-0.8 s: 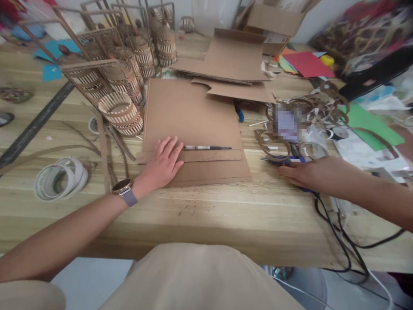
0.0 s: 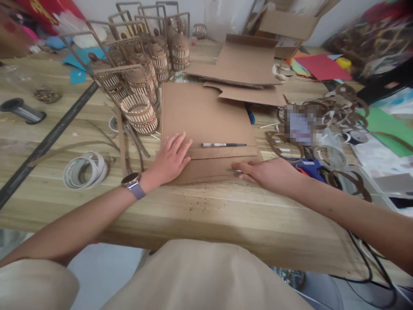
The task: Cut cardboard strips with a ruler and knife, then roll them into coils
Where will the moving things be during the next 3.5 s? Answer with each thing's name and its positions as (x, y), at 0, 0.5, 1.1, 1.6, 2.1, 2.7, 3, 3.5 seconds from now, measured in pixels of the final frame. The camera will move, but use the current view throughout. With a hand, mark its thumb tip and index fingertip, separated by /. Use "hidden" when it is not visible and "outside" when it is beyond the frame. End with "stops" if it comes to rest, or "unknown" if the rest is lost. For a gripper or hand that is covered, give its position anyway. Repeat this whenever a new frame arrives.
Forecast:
yellow and black utility knife: (248, 173) (241, 170) (229, 164) (242, 164) (240, 164) (237, 164) (235, 165) hidden
right hand: (240, 175)/(237, 168) (193, 180)/(194, 177) (200, 171)/(192, 176) (210, 172)/(205, 178) (228, 174)/(224, 172) (196, 176)/(196, 175) (201, 170)/(194, 174) (236, 173)/(232, 174)

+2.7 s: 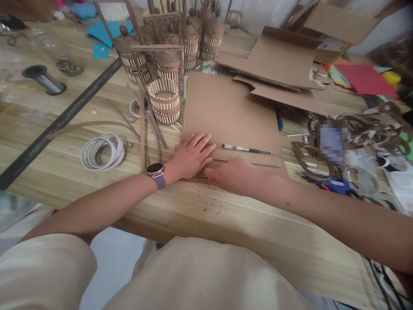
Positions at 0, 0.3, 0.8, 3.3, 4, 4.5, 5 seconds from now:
yellow and black utility knife: (263, 172) (262, 172) hidden hidden hidden (251, 180) hidden
left hand: (211, 159)/(214, 146) (211, 160)/(214, 146) (211, 159)/(214, 146) (218, 165)/(222, 151) stops
right hand: (214, 176)/(212, 175) (222, 172)/(212, 174) (257, 180)/(252, 180) unknown

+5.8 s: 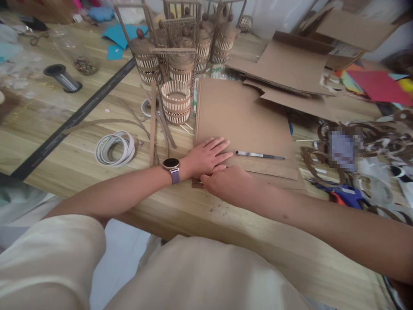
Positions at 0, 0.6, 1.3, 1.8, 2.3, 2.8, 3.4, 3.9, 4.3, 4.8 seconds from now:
yellow and black utility knife: hidden (256, 182) (257, 182) (257, 183) (270, 183) (315, 187) (293, 191) (320, 199) (307, 186) (293, 173)
right hand: (217, 179)/(213, 183) (218, 182)/(206, 184) (232, 179)/(225, 182) (219, 182)/(211, 183) (235, 184)/(224, 186) (269, 186)/(255, 185) (252, 187)/(234, 181) (272, 191)/(256, 188) (304, 199)/(284, 192) (317, 191)/(319, 190)

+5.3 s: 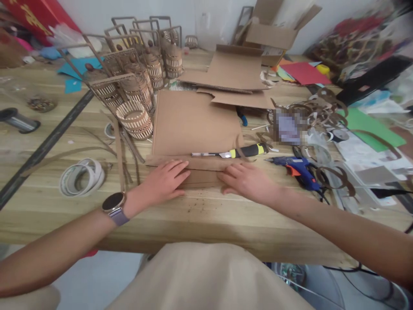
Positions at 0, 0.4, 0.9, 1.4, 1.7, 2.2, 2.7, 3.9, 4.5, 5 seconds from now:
left hand: (184, 191)/(188, 172) (185, 185)/(188, 173) (178, 171)/(190, 164) (193, 182)/(190, 163) (193, 178)/(191, 161) (193, 178)/(191, 160) (193, 178)/(192, 160) (191, 175)/(191, 158) (189, 169)/(190, 156) (154, 174)/(169, 166)
right hand: (222, 186)/(222, 173) (224, 181)/(220, 180) (208, 182)/(204, 188) (206, 174)/(208, 180) (205, 175)/(207, 180) (203, 172)/(211, 180) (194, 173)/(197, 180) (204, 188)/(199, 187) (235, 166)/(227, 162) (248, 169)/(231, 165)

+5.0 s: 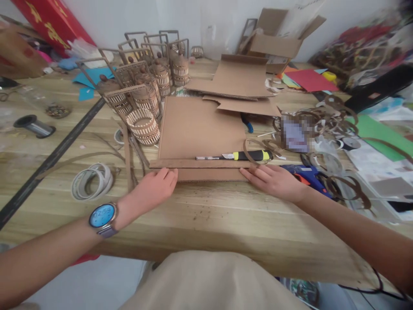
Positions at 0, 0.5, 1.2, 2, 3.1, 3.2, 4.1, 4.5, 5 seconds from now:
yellow and black utility knife: (246, 156) (246, 156) (245, 155) (289, 176) (286, 188) (287, 189) (282, 191) (285, 191) (286, 196)
left hand: (161, 179)/(175, 172) (156, 196)/(177, 186) (157, 195)/(177, 187) (159, 192)/(176, 185) (156, 194)/(171, 188) (158, 191)/(171, 187) (232, 196)/(244, 184) (234, 193)/(247, 182) (237, 191)/(249, 180)
right hand: (254, 177)/(238, 172) (251, 189)/(242, 182) (254, 157)/(248, 154) (290, 183)/(283, 184) (288, 195)/(277, 183) (289, 196)/(277, 184) (283, 199)/(272, 187) (283, 198)/(275, 186) (284, 202)/(277, 188)

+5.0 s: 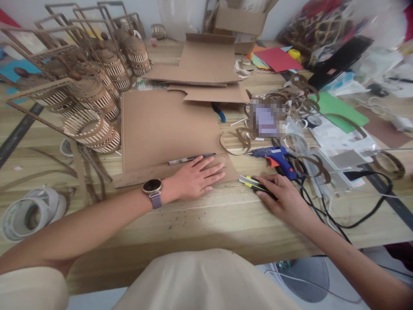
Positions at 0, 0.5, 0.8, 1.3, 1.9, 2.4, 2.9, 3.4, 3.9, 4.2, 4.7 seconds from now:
yellow and black utility knife: (257, 187) (260, 181) (256, 186) (256, 186) (250, 190) (252, 189) (251, 187) (250, 191) (244, 190) (242, 191) (234, 195)
straight cardboard strip: (169, 171) (173, 168) (172, 168) (175, 165) (175, 165) (180, 166) stops
left hand: (213, 187)/(225, 173) (219, 183)/(227, 168) (220, 183)/(228, 168) (206, 176)/(216, 168) (207, 176)/(217, 168) (193, 176)/(203, 163) unknown
right hand: (259, 190)/(252, 177) (260, 187)/(255, 173) (258, 190)/(253, 177) (256, 192)/(253, 179) (250, 197)/(247, 183) (251, 194)/(250, 181) (248, 192)/(248, 180) (248, 194)/(245, 180) (244, 195)/(242, 183) (241, 197)/(239, 183) (234, 200)/(231, 185)

